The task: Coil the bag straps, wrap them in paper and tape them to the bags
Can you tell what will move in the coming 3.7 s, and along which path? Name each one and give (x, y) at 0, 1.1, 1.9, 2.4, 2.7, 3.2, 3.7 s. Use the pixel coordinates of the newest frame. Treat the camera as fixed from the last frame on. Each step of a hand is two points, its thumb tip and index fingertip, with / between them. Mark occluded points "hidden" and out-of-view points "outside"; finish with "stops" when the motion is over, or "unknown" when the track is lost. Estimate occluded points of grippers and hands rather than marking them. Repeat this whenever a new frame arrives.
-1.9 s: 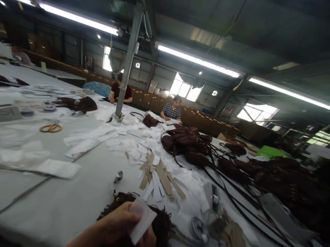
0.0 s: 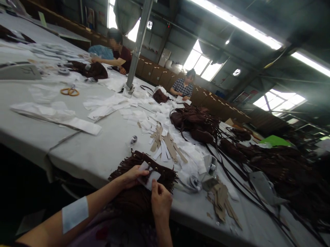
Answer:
left hand: (151, 172)/(152, 171) (151, 171)/(148, 171) (149, 175)/(150, 171) (150, 179)/(152, 174) (153, 175)/(149, 180) stops
right hand: (155, 179)/(152, 186) (151, 170)/(148, 178) (150, 169)/(151, 176) (153, 169)/(152, 178) (153, 170)/(151, 179) (184, 175)/(179, 179) (215, 175)/(216, 177)

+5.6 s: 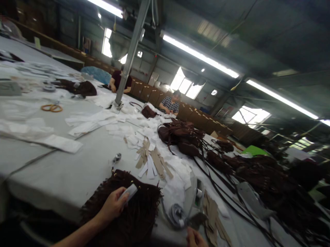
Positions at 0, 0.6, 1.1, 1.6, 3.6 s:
brown fringed bag: (124, 209) (122, 202) (127, 192) (124, 197) (123, 205)
left hand: (132, 189)/(131, 194) (130, 191)/(130, 194) (130, 187)/(130, 194) (131, 189)/(133, 190) (128, 195)/(127, 195)
right hand: (189, 221)/(187, 226) (132, 187)/(132, 198) (132, 188)/(132, 199) (136, 185)/(131, 198) (169, 211)/(167, 217)

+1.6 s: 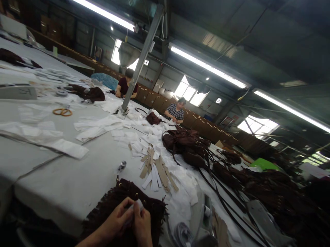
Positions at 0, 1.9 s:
brown fringed bag: (126, 213) (125, 223)
left hand: (135, 205)/(136, 205) (132, 211)/(130, 211)
right hand: (140, 199)/(134, 214) (174, 234)/(171, 240)

